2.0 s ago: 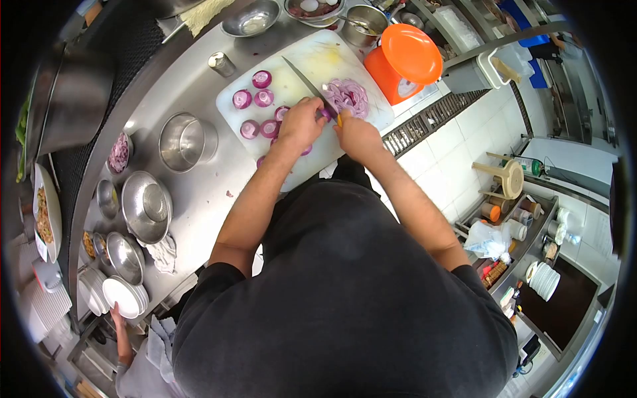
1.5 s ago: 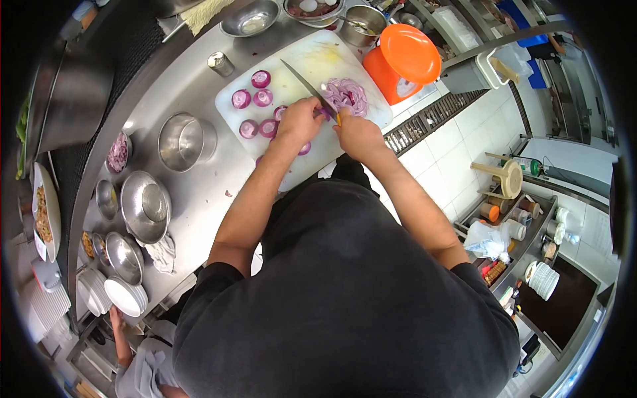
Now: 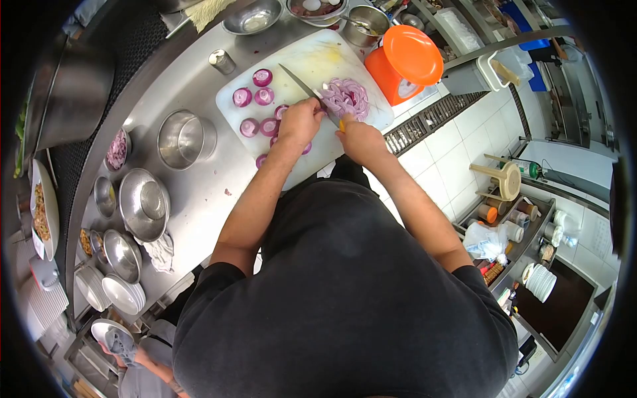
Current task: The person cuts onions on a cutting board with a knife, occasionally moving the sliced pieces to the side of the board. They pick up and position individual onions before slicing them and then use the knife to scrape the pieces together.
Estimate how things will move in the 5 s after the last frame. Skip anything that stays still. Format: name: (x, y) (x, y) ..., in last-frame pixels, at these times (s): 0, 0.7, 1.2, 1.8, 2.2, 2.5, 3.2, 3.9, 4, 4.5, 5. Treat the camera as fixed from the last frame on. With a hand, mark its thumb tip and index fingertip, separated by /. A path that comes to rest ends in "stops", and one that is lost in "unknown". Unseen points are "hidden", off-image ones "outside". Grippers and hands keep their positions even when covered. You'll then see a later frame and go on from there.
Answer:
yellow-handled chef's knife: (317, 99) (319, 119) (331, 106) (316, 104) (306, 93) (314, 101) (312, 100) (311, 100) stops
peeled red onion: (282, 112) (285, 112) (310, 108) (313, 107) (317, 109) (315, 117) stops
left hand: (322, 115)/(317, 110) (293, 122)/(285, 106) (308, 118)/(304, 101) (314, 117)/(305, 107) (320, 117)/(311, 101) (317, 123)/(310, 106) (315, 120)/(309, 110) stops
right hand: (339, 135)/(349, 127) (335, 149)/(347, 142) (354, 138)/(364, 132) (342, 144)/(352, 137) (332, 133)/(342, 125) (339, 136)/(350, 129) (336, 136)/(346, 128) (335, 134)/(344, 125) stops

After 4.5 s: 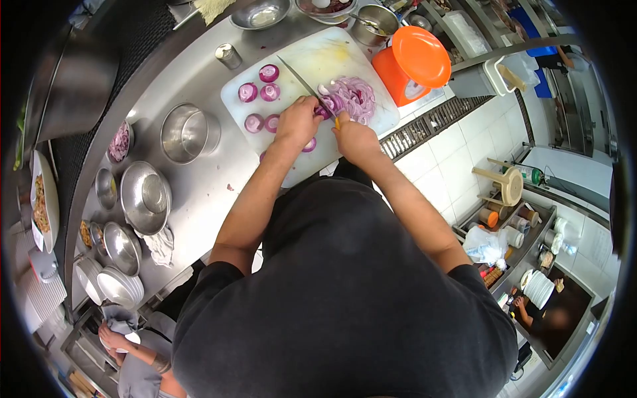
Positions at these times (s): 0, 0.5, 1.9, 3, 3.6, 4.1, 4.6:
yellow-handled chef's knife: (313, 94) (314, 95) (326, 103) (318, 98) (315, 94) (333, 129) (336, 132)
left hand: (320, 118)/(315, 106) (321, 120)/(315, 109) (322, 120)/(317, 108) (324, 116)/(319, 109) (324, 116)/(322, 108) (329, 95)/(324, 84) (338, 104)/(327, 90)
right hand: (337, 133)/(345, 125) (337, 134)/(346, 126) (348, 138)/(358, 129) (339, 137)/(350, 129) (337, 131)/(347, 123) (341, 151)/(353, 146) (343, 155)/(356, 149)

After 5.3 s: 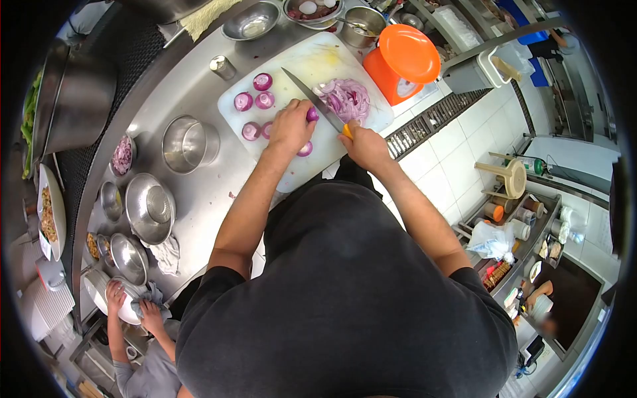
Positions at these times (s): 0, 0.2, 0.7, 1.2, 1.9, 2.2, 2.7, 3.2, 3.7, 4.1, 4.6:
yellow-handled chef's knife: (321, 106) (319, 102) (314, 98) (314, 99) (306, 97) (309, 99) (318, 101) stops
peeled red onion half: (311, 114) (318, 116) stops
left hand: (313, 122)/(309, 107) (320, 123)/(315, 109) (321, 124)/(316, 111) (320, 123)/(314, 111) (320, 124)/(313, 112) (319, 123)/(314, 111) (319, 125)/(316, 112) (326, 126)/(314, 107) (320, 118)/(315, 112) stops

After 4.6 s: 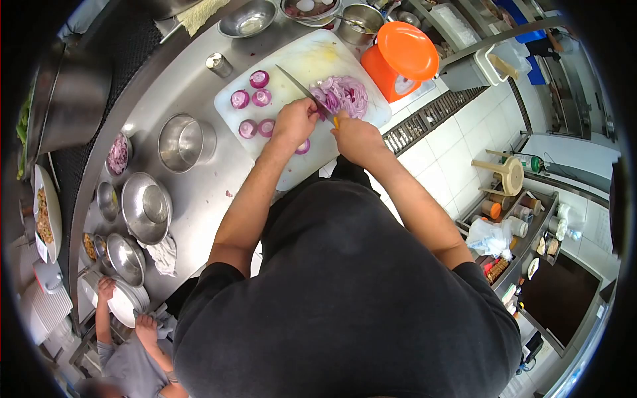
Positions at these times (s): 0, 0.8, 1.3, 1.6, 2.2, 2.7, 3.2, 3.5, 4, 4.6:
yellow-handled chef's knife: (313, 98) (306, 97) (315, 105) (326, 107) (321, 95) (309, 101) (308, 96) (309, 98) (310, 98) (302, 96)
peeled red onion: (261, 98) (261, 98) (261, 98) (264, 97) (310, 109) stops
left hand: (318, 116)/(313, 110) (317, 115)/(312, 110) (298, 108)/(295, 95) (270, 105)/(261, 90) (313, 117)/(307, 100) (313, 118)/(304, 106) (317, 121)/(310, 103) (314, 121)/(305, 105) stops

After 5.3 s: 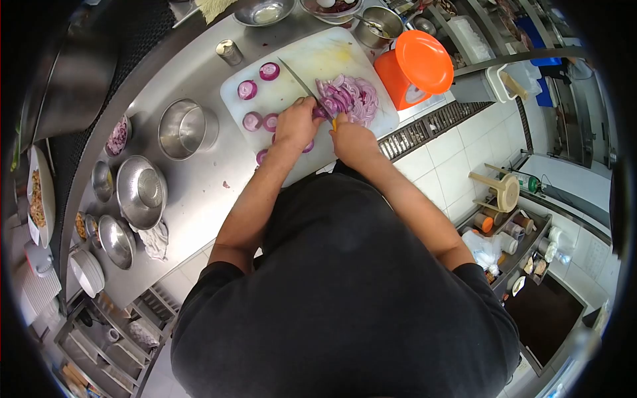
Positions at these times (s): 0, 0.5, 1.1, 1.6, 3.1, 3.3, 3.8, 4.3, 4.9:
yellow-handled chef's knife: (313, 96) (322, 102) (322, 104) (321, 104) (317, 100) (324, 102) (325, 104) (320, 102) (360, 87)
peeled red onion half: (330, 103) hidden hidden (322, 120) (324, 115) (326, 114) (326, 116) (323, 114) hidden
left hand: (320, 120)/(314, 108) (314, 117)/(318, 110) (329, 121)/(316, 112) (314, 119)/(306, 108) (324, 116)/(316, 108) (323, 116)/(315, 109) (321, 115)/(314, 108) (319, 115)/(314, 107) (337, 105)/(328, 90)
right hand: (332, 134)/(343, 127) (339, 133)/(350, 124) (343, 128)/(353, 123) (344, 128)/(352, 116) (346, 131)/(353, 120) (345, 127)/(353, 117) (349, 130)/(354, 118) (342, 125)/(349, 114) (376, 115)/(384, 106)

